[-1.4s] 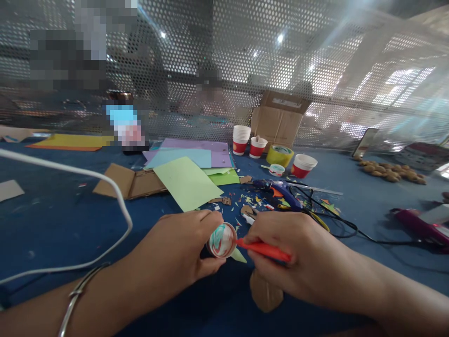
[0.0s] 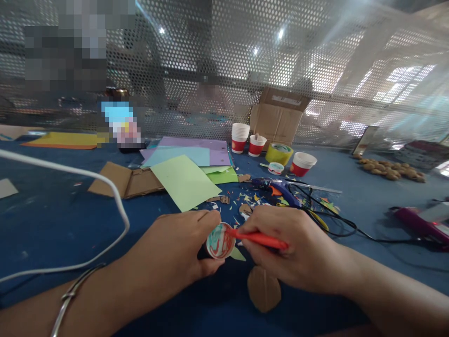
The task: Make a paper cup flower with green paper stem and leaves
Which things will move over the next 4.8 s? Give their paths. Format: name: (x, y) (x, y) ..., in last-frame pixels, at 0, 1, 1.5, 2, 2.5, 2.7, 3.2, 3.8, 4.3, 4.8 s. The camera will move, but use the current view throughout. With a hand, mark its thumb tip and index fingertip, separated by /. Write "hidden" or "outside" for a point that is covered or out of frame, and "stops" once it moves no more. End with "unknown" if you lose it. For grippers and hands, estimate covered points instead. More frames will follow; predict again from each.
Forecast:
red marker pen: (260, 240) (257, 240) (265, 247) (262, 248) (261, 246) (258, 247) (257, 244) (251, 242) (251, 243) (263, 229)
right hand: (251, 247)/(245, 251) (247, 240)/(242, 245) (257, 249)/(252, 255) (257, 252)/(249, 257) (255, 256)/(247, 258) (254, 259)/(242, 263) (250, 253)/(241, 257) (245, 253)/(236, 256) (245, 257)/(234, 258) (255, 232)/(249, 235)

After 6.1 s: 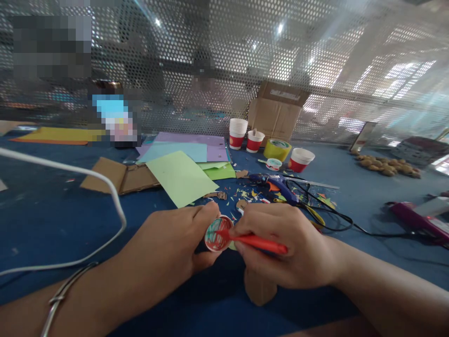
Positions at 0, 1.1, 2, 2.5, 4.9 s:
red marker pen: (256, 242) (273, 201) (277, 195) (276, 196) (253, 225)
small brown cardboard circle: hidden (176, 263) (176, 263) (175, 266) (217, 236)
left hand: (204, 248)/(214, 224) (199, 218)/(207, 201) (179, 218)/(180, 227) (168, 254)/(175, 259) (192, 253)/(211, 254)
right hand: (245, 247)/(235, 246) (259, 201)/(258, 204) (265, 195)/(263, 197) (262, 198)/(262, 198) (245, 231)/(238, 229)

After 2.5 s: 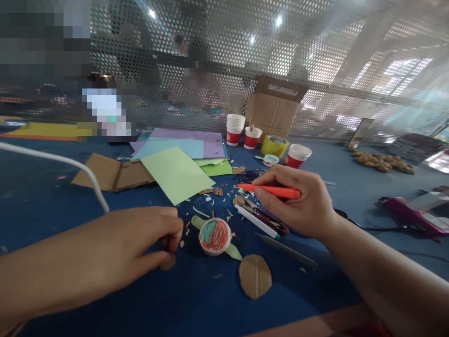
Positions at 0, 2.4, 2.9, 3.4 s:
red marker pen: (270, 191) (248, 220) stops
small brown cardboard circle: (168, 261) (211, 231) stops
left hand: (162, 250)/(169, 254) (186, 248)/(205, 249) (186, 245)/(202, 245) (188, 243)/(205, 245)
right hand: (256, 192)/(256, 192) (239, 226)/(232, 224) stops

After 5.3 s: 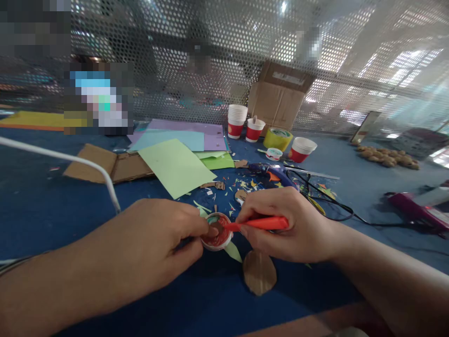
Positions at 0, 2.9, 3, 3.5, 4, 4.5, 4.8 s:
paper cup base flower with red and teal coloring: (216, 231) (213, 237) (213, 236) (209, 239) (206, 238) (207, 237) (209, 236)
red marker pen: (257, 224) (262, 243) (259, 252) (243, 258) (233, 257) (229, 265) (234, 265)
left hand: (195, 238)/(206, 250) (211, 229)/(208, 235) (210, 231)/(208, 237) (206, 232)/(214, 238) (203, 229)/(211, 236) (206, 222)/(224, 213) (209, 225)/(229, 214)
right hand: (250, 231)/(244, 234) (248, 248)/(245, 254) (241, 255)/(238, 260) (230, 260)/(229, 270) (219, 251)/(216, 263) (213, 254)/(210, 262) (219, 251)/(216, 261)

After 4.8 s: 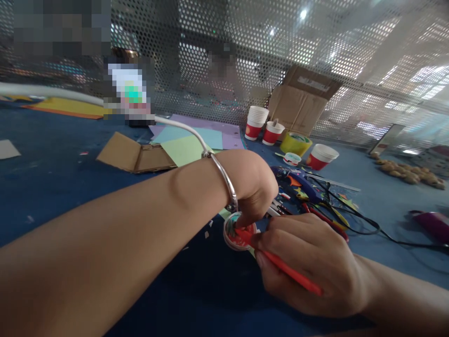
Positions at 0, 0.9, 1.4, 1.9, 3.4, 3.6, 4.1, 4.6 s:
paper cup base flower with red and teal coloring: (239, 232) (239, 232) (240, 232) (239, 231) (248, 232) (245, 239) stops
red marker pen: (281, 264) (282, 269) (289, 264) (297, 251) (350, 212) (348, 211) (345, 213) (307, 240)
left hand: (242, 220)/(258, 213) (241, 222)/(262, 210) (240, 221)/(258, 210) (240, 221)/(258, 210) (238, 228)/(240, 226) (232, 218)/(235, 223) (235, 226)/(241, 229) (214, 246)/(220, 221)
right hand: (262, 248)/(258, 258) (266, 255)/(261, 268) (271, 250)/(263, 262) (283, 240)/(274, 251) (324, 204)/(322, 208) (323, 202)/(325, 209) (320, 205)/(320, 211) (291, 241)/(287, 246)

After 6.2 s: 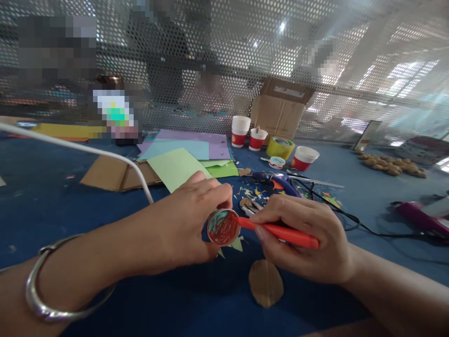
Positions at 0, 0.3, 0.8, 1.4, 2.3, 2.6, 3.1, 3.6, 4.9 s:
paper cup base flower with red and teal coloring: (223, 227) (225, 229) (226, 234) (228, 230) (229, 237) (229, 237) (230, 240) (229, 238) (231, 235)
red marker pen: (279, 232) (279, 232) (282, 235) (285, 242) (279, 256) (281, 253) (272, 265) (274, 265) (284, 267)
left hand: (219, 236)/(221, 217) (218, 240)/(223, 221) (218, 250)/(224, 225) (221, 245)/(224, 222) (220, 254)/(229, 230) (221, 253)/(229, 229) (218, 258)/(231, 232) (218, 255)/(229, 230) (222, 250)/(230, 227)
right hand: (263, 226)/(259, 233) (262, 226)/(260, 234) (262, 227)/(259, 233) (260, 231)/(261, 237) (259, 243)/(251, 248) (259, 243)/(256, 250) (253, 255)/(240, 256) (256, 251)/(246, 260) (265, 260)/(256, 268)

